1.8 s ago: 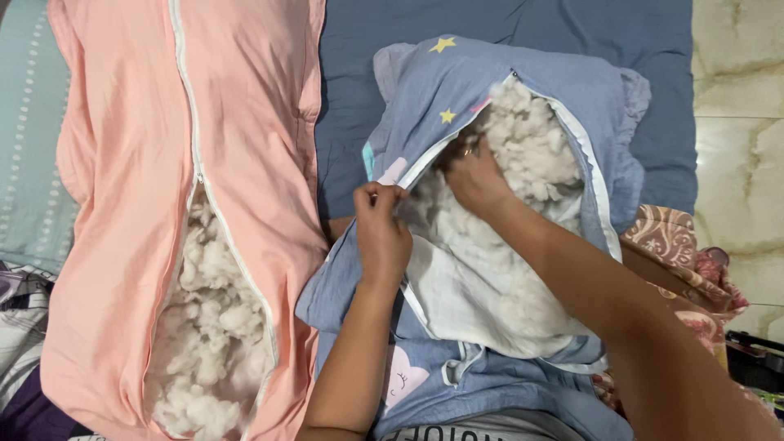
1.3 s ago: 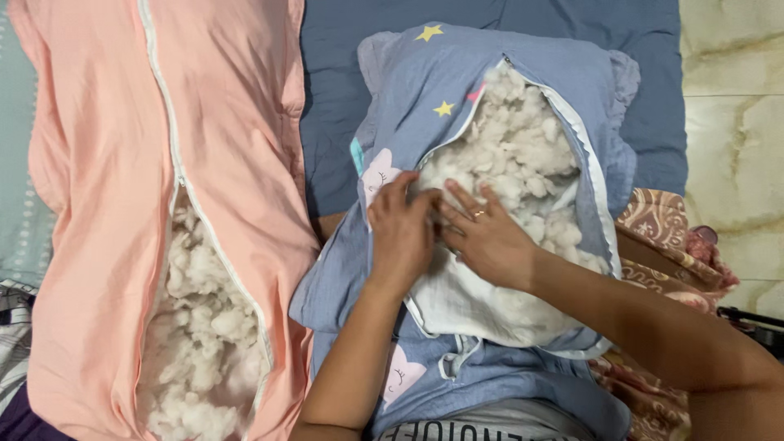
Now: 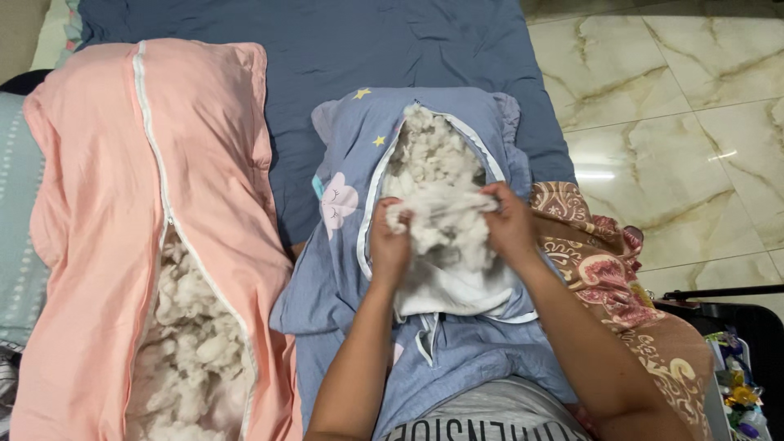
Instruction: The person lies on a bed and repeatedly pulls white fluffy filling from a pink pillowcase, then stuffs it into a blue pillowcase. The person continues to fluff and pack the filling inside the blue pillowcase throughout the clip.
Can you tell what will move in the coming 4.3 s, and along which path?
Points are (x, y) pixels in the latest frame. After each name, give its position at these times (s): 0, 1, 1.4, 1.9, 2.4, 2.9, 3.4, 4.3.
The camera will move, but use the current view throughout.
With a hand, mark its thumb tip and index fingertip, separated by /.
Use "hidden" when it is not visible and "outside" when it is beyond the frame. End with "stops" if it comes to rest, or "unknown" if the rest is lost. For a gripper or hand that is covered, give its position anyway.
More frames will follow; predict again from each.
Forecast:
white fluffy filling: (445, 218) (433, 210) (442, 208) (436, 206) (428, 212) (434, 211) (450, 207) (428, 211)
left hand: (409, 209)/(402, 202) (426, 223)/(421, 204) (401, 216)/(398, 204) (416, 214)/(415, 202) (419, 222)/(424, 214) (412, 226)/(419, 196) (399, 217)/(390, 204) (432, 231)/(422, 210)
right hand: (483, 215)/(479, 195) (451, 238)/(443, 217) (483, 199)/(484, 176) (457, 193)/(453, 182) (438, 223)/(427, 205) (458, 204)/(459, 180) (495, 178)/(500, 158) (438, 236)/(442, 200)

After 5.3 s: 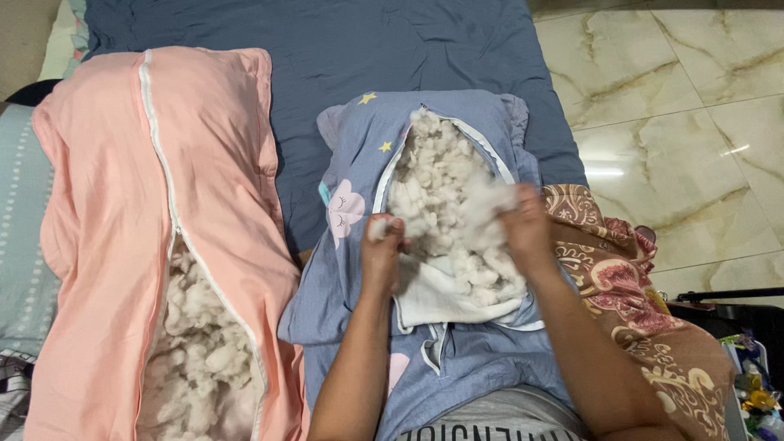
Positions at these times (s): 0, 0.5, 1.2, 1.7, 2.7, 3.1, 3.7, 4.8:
white fluffy filling: (451, 220) (448, 214) (446, 221) (437, 223) (453, 210) (434, 222) (436, 228) (436, 231)
left hand: (402, 217)/(397, 216) (438, 232)/(436, 224) (422, 234)/(421, 215) (426, 247)/(420, 215) (423, 239)/(423, 234) (437, 243)/(437, 225) (438, 244)/(440, 233) (455, 261)/(448, 237)
right hand: (500, 212)/(503, 193) (464, 221)/(459, 190) (478, 222)/(469, 205) (439, 237)/(432, 219) (514, 197)/(504, 186) (460, 239)/(451, 227) (466, 253)/(451, 235) (460, 251)/(450, 232)

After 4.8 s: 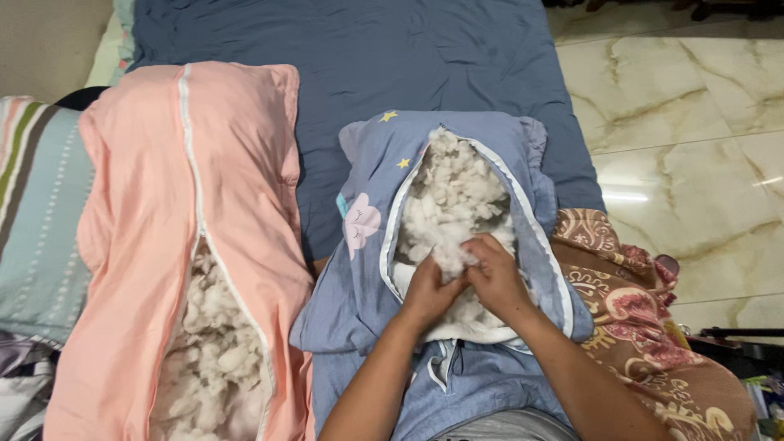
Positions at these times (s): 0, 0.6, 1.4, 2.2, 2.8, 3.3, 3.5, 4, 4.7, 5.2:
white fluffy filling: (450, 246) (447, 243) (456, 247) (469, 236) (469, 234) (464, 235) (464, 230) (474, 235) (476, 236) (466, 239)
left hand: (468, 277)/(461, 253) (450, 265)/(447, 244) (446, 253)/(441, 240) (431, 250)/(433, 241) (431, 253)/(430, 249) (442, 258)/(443, 238) (437, 258)/(435, 238) (451, 263)/(444, 256) (444, 252)/(438, 239) (415, 238)/(415, 236)
right hand: (473, 267)/(463, 248) (467, 264)/(463, 248) (485, 255)/(471, 236) (509, 223)/(506, 199) (514, 220)/(517, 199) (498, 240)/(491, 215) (503, 227)/(517, 209) (506, 226)/(506, 213) (516, 231)/(516, 204) (502, 233)/(509, 212)

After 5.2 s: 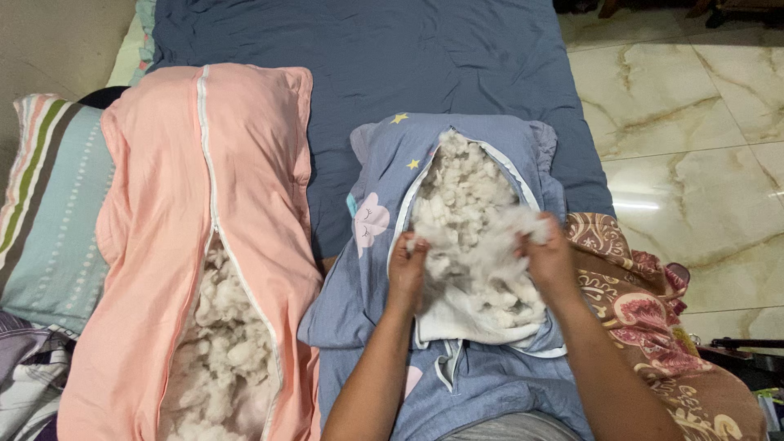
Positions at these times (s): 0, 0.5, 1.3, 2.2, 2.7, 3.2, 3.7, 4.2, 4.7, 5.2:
white fluffy filling: (475, 240) (463, 245) (464, 248) (468, 243) (463, 252) (444, 225) (448, 213) (465, 246) (452, 251) (440, 244)
left hand: (425, 238)/(425, 236) (454, 261)/(456, 248) (435, 261)/(435, 244) (440, 250)/(440, 241) (430, 245)/(426, 242) (411, 257)/(407, 224) (418, 258)/(417, 229) (445, 269)/(455, 244) (447, 253)/(444, 238) (420, 245)/(412, 231)
right hand: (511, 235)/(519, 215) (489, 264)/(479, 245) (503, 249)/(494, 233) (514, 231)/(511, 216) (503, 228)/(502, 222) (444, 269)/(426, 258) (443, 242)/(429, 237) (493, 288)/(488, 265) (481, 275)/(469, 261) (457, 284)/(464, 231)

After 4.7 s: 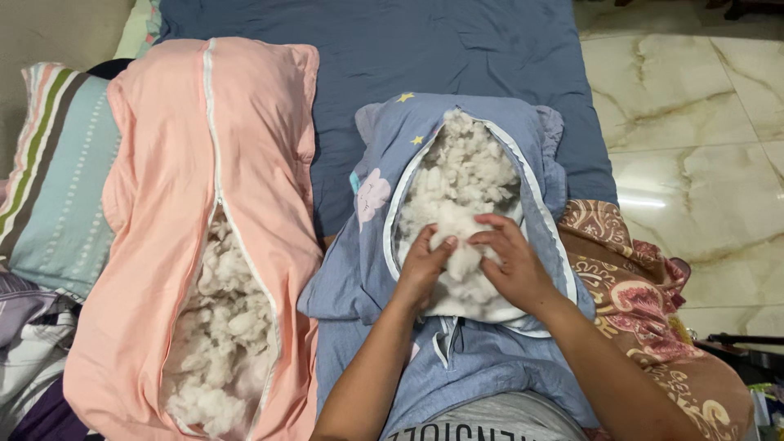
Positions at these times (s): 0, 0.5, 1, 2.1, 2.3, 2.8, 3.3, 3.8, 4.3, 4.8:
white fluffy filling: (458, 238) (447, 231) (446, 229) (460, 227) (473, 224) (459, 228) (445, 229) (452, 237) (473, 231) (478, 233)
left hand: (453, 240)/(451, 227) (427, 231)/(419, 218) (426, 233)/(420, 215) (442, 241)/(444, 240) (430, 239)/(431, 238) (448, 248)/(440, 262) (452, 247)/(451, 242) (453, 266)/(449, 240) (456, 261)/(451, 235) (450, 258)/(444, 253)
right hand: (485, 262)/(474, 247) (461, 271)/(471, 219) (474, 263)/(472, 223) (491, 229)/(487, 220) (526, 201)/(523, 197) (478, 241)/(471, 229) (465, 255)/(459, 236) (473, 253)/(468, 216) (515, 228)/(503, 211) (529, 196)/(520, 188)

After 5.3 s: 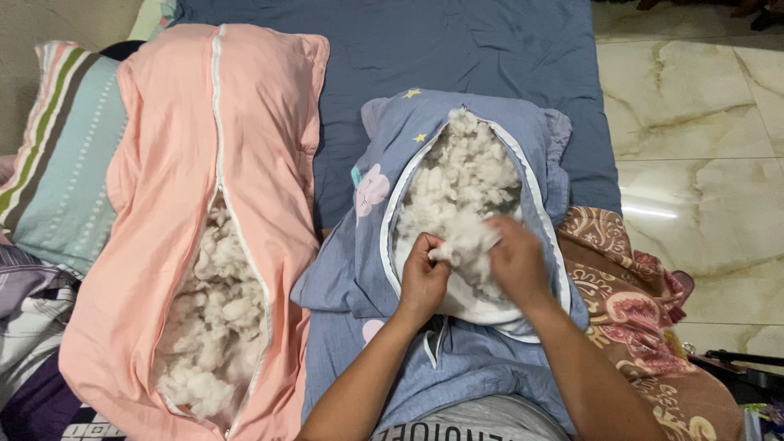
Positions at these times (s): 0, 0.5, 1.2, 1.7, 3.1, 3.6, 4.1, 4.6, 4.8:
white fluffy filling: (466, 243) (459, 237) (481, 238) (455, 240) (448, 234) (474, 256) (459, 241) (466, 243) (466, 244)
left hand: (448, 261)/(447, 250) (457, 256)/(460, 239) (458, 257)/(459, 242) (445, 261)/(449, 230) (463, 273)/(458, 281) (463, 283)/(462, 274) (456, 267)/(453, 249) (464, 274)/(450, 280) (456, 274)/(441, 279)
right hand: (499, 245)/(485, 225) (484, 247)/(472, 229) (523, 214)/(516, 204) (470, 259)/(462, 235) (468, 267)/(458, 244) (516, 213)/(519, 204) (483, 256)/(475, 235) (486, 230)/(484, 204) (493, 224)/(493, 202)

